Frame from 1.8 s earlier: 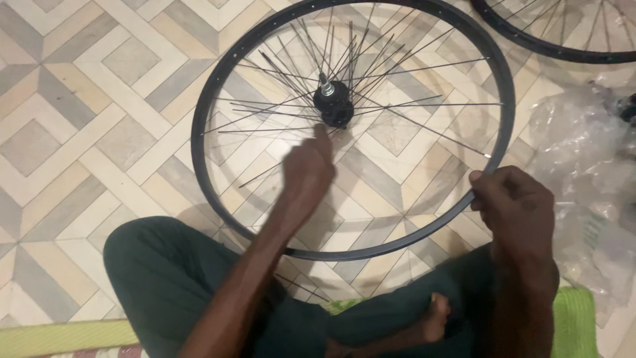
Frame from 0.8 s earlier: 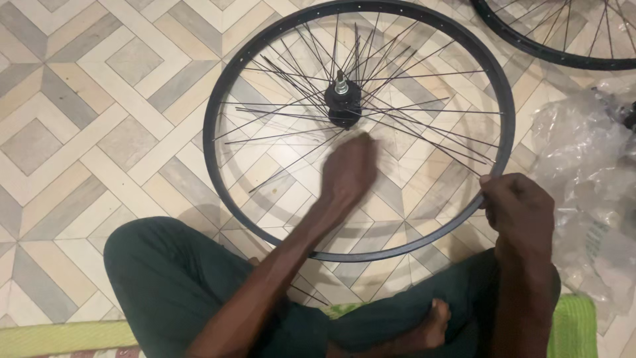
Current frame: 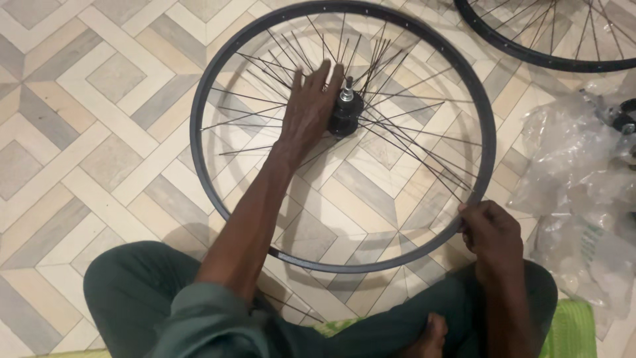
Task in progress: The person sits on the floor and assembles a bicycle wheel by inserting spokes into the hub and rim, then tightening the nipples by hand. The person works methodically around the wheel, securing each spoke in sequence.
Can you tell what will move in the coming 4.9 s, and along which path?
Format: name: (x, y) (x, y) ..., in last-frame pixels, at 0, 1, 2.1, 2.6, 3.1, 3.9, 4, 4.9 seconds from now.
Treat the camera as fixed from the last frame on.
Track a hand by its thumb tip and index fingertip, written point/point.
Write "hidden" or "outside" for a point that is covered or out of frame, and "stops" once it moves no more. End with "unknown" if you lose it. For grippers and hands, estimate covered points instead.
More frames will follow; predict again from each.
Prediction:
left hand: (324, 97)/(339, 64) (312, 108)/(321, 83) (285, 137)/(292, 113) (302, 158)/(303, 153) (378, 145)/(373, 122) (375, 140)/(365, 126) (369, 139)/(364, 116) (401, 142)/(395, 132)
right hand: (464, 205)/(466, 220) (467, 216)/(468, 230) (452, 219)/(455, 238) (450, 215)/(456, 237) (450, 216)/(457, 236) (464, 217)/(458, 233) stops

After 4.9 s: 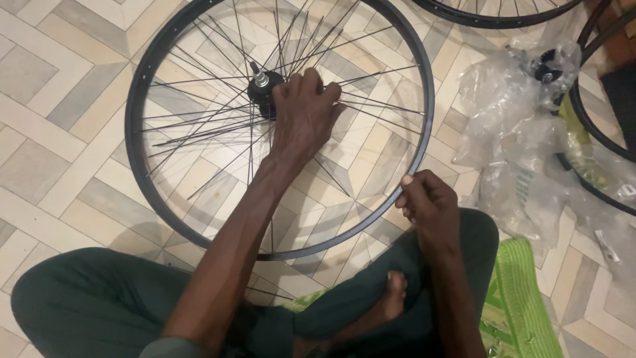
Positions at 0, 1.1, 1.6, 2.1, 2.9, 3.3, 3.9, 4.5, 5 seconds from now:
handful of small silver spoke nipples: hidden hidden hidden hidden hidden (448, 183) (438, 162) (449, 174) (448, 172)
left hand: (344, 111)/(337, 101) (300, 136)/(289, 143) (350, 156)/(293, 136) (342, 133)/(332, 117) (409, 162)/(411, 158) (411, 157)/(409, 150) (406, 158)/(405, 149) (407, 151)/(404, 145) (406, 152)/(403, 144)
right hand: (408, 178)/(405, 194) (411, 175)/(408, 185) (407, 179)/(405, 195) (408, 182)/(407, 195) (441, 181)/(429, 182) (448, 178)/(456, 183) (440, 164)/(435, 165) (425, 166)/(434, 158) (424, 168)/(430, 160)

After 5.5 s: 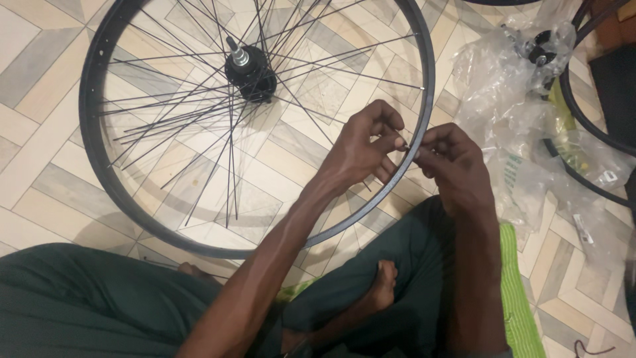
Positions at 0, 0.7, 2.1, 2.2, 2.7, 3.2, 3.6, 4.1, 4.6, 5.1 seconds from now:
left hand: (400, 140)/(396, 128) (406, 140)/(405, 103) (387, 201)/(379, 174) (382, 197)/(377, 178) (397, 135)/(402, 128) (395, 131)/(398, 118) (394, 133)/(399, 125) (392, 137)/(397, 129) (390, 138)/(394, 130) (393, 136)/(391, 124)
right hand: (415, 153)/(424, 145) (410, 156)/(413, 145) (421, 147)/(421, 140) (434, 151)/(432, 141) (430, 150)/(429, 143) (413, 148)/(420, 140) (410, 162)/(416, 153) (410, 159)/(415, 150) (411, 160)/(418, 149) (409, 155)/(411, 141)

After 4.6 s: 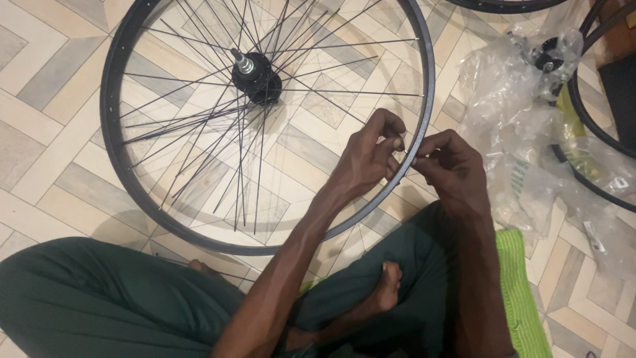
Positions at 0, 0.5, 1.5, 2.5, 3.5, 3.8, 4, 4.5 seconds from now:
left hand: (396, 141)/(400, 133) (398, 139)/(397, 127) (397, 139)/(405, 103) (315, 110)/(308, 94) (240, 135)/(237, 132) (287, 125)/(278, 121) (296, 124)/(286, 121) (342, 125)/(301, 115)
right hand: (416, 163)/(423, 152) (415, 157)/(417, 144) (404, 159)/(405, 149) (435, 167)/(429, 160) (393, 182)/(388, 189) (398, 173)/(396, 179) (411, 153)/(409, 158) (420, 144)/(416, 144)

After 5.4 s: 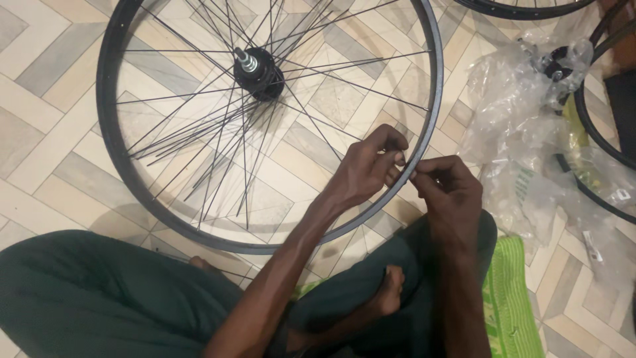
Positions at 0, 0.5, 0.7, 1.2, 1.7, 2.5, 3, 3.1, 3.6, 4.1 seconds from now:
black bicycle wheel with loose spokes: (267, 88) (269, 89) (268, 89) (266, 84) (255, 78) (248, 75) stops
handful of small silver spoke nipples: hidden (441, 179) (438, 176) hidden hidden hidden hidden hidden (414, 165) (406, 171)
left hand: (394, 153)/(402, 148) (394, 157)/(396, 154) (394, 157)/(396, 152) (402, 142)/(398, 133) (394, 139)/(399, 105) (386, 131)/(394, 95) (380, 134)/(391, 89) (380, 134)/(390, 92) (364, 197)/(358, 173) (373, 141)/(383, 131)
right hand: (413, 174)/(422, 168) (414, 176)/(420, 171) (414, 172)/(422, 165) (413, 159)/(412, 148) (397, 157)/(399, 146) (393, 149)/(393, 139) (389, 150)/(388, 139) (389, 148)/(388, 139) (427, 157)/(417, 149) (411, 155)/(402, 151)

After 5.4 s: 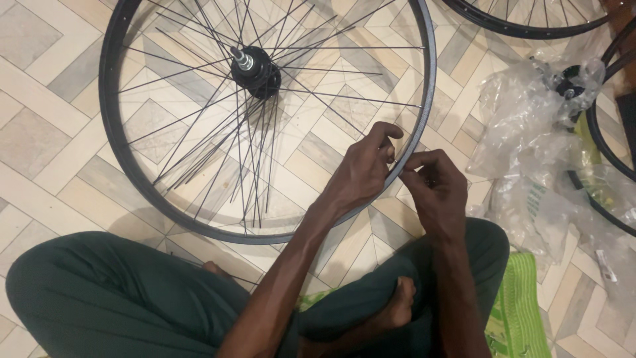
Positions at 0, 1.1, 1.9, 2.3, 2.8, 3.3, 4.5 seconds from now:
left hand: (387, 151)/(395, 135) (392, 146)/(405, 117) (395, 149)/(409, 108) (392, 151)/(404, 116) (270, 139)/(257, 106) (258, 142)/(252, 132) (290, 129)/(281, 116)
right hand: (403, 172)/(410, 167) (401, 167)/(404, 159) (401, 168)/(403, 161) (400, 170)/(402, 163) (427, 189)/(417, 173) (405, 179)/(401, 177) (409, 166)/(404, 166)

